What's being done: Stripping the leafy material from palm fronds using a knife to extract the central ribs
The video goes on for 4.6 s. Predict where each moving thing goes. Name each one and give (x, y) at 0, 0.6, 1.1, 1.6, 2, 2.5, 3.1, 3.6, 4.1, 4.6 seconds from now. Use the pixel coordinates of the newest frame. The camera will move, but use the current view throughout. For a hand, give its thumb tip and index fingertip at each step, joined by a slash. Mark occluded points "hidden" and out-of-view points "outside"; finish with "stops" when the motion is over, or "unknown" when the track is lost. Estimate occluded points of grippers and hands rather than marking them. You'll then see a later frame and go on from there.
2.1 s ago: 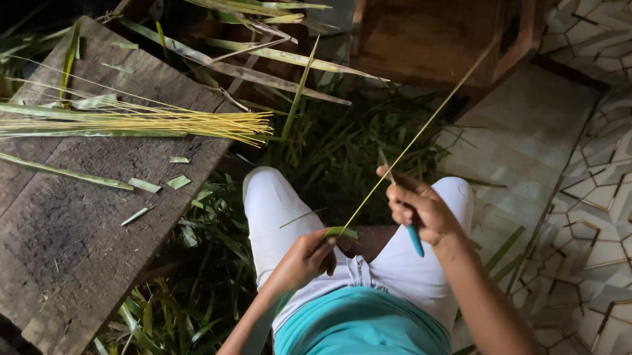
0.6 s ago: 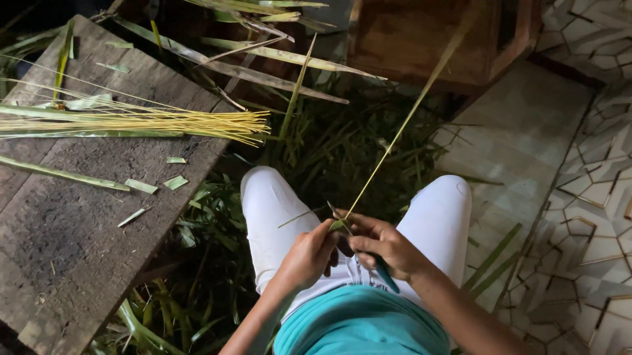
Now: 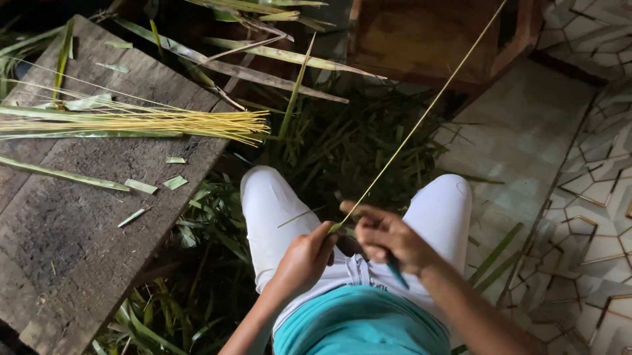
knife with teal handle: (373, 242) (368, 241) (378, 230) (377, 227) (383, 235) (367, 242) (366, 226) (390, 180) (365, 227) (395, 206)
palm leaflet with long yellow rib: (400, 148) (413, 148) (410, 144) (402, 137) (373, 135) (410, 143) (411, 141) (376, 129) (387, 132) (394, 134)
left hand: (334, 240)/(336, 236) (328, 235)/(332, 213) (330, 233)/(334, 211) (340, 244)/(334, 215) (333, 228)/(332, 227) (347, 221)/(351, 231) (342, 225)/(345, 220) (333, 219)/(338, 221) (332, 221)/(333, 222) (330, 230)/(333, 234)
right hand: (366, 230)/(348, 204) (359, 231)/(343, 205) (370, 220)/(356, 193) (362, 209)/(356, 211) (367, 221)/(352, 206) (353, 236)/(358, 238) (358, 225)/(360, 229) (384, 165)/(378, 147) (354, 217)/(343, 195) (384, 185)/(378, 184)

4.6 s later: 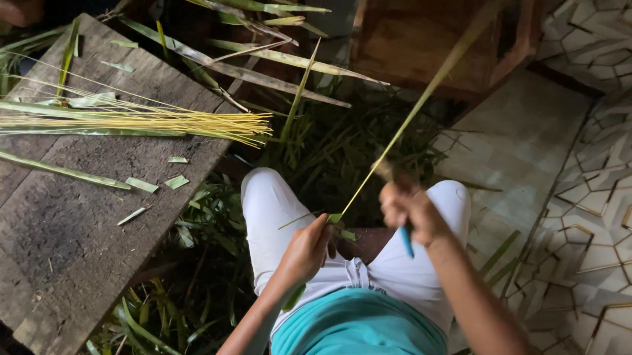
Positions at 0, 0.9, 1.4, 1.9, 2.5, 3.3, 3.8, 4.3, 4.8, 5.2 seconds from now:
knife with teal handle: (397, 207) (372, 238) (384, 227) (407, 213) (402, 210) (388, 213) (364, 242) (371, 242) (372, 219) (404, 186)
palm leaflet with long yellow rib: (397, 136) (401, 135) (403, 131) (407, 129) (422, 129) (423, 133) (405, 115) (438, 122) (426, 116) (410, 114)
left hand: (331, 230)/(334, 235) (328, 233)/(332, 228) (326, 235)/(338, 240) (333, 240)/(344, 242) (330, 246)/(336, 230) (333, 232)/(342, 218) (342, 222)/(339, 222) (347, 219)/(349, 227) (345, 222)/(354, 211) (329, 224)/(338, 224)
right hand: (386, 186)/(380, 185) (363, 224)/(351, 202) (372, 220)/(355, 189) (390, 184)/(392, 200) (400, 197)/(380, 172) (385, 198)/(378, 177) (354, 231)/(355, 217) (362, 234)/(362, 231) (365, 222)/(360, 213) (396, 171)/(394, 149)

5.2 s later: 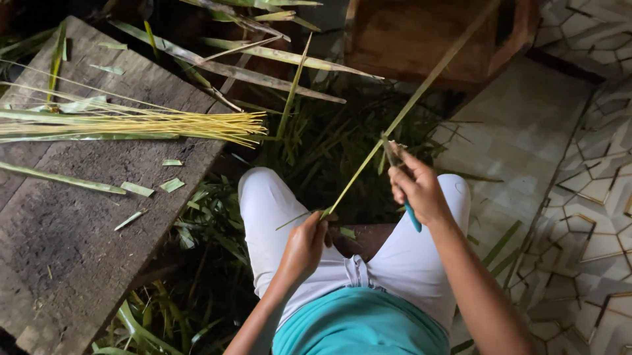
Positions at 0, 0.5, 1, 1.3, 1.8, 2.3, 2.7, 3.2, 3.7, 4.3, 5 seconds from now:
knife with teal handle: (401, 183) (376, 219) (391, 203) (371, 229) (364, 241) (382, 226) (406, 193) (385, 210) (366, 236) (366, 237) (370, 226)
palm leaflet with long yellow rib: (405, 111) (409, 108) (424, 112) (435, 113) (407, 109) (415, 111) (433, 116) (433, 115) (408, 109) (455, 116) (419, 108)
left hand: (326, 224)/(335, 223) (340, 219)/(336, 219) (325, 229)/(327, 229) (330, 225)/(337, 213) (338, 229)/(341, 239) (329, 236)/(339, 236) (326, 239)/(334, 231) (325, 227)/(336, 243) (335, 223)/(342, 228) (338, 222)/(346, 232) (344, 218)/(344, 235)
right hand: (392, 169)/(390, 147) (366, 209)/(357, 191) (379, 192)/(369, 163) (361, 218)/(345, 194) (353, 232)/(341, 207) (371, 212)/(352, 190) (403, 178)/(389, 158) (380, 203)/(368, 175) (356, 229)/(347, 190) (360, 241)/(357, 239) (359, 222)/(350, 190)

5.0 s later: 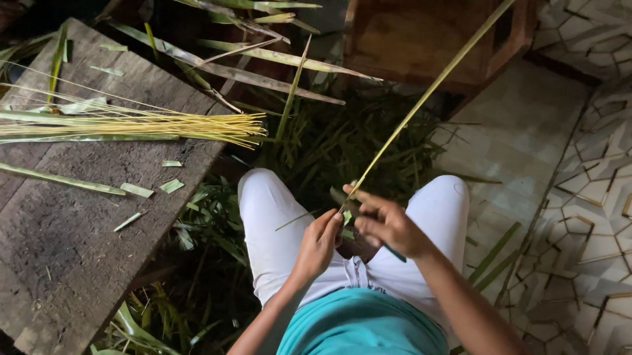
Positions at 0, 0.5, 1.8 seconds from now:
knife with teal handle: (367, 225) (383, 201) (372, 226)
palm leaflet with long yellow rib: (416, 106) (407, 108) (385, 107)
right hand: (356, 221)/(347, 190) (375, 186)/(369, 188) (362, 222)/(349, 187)

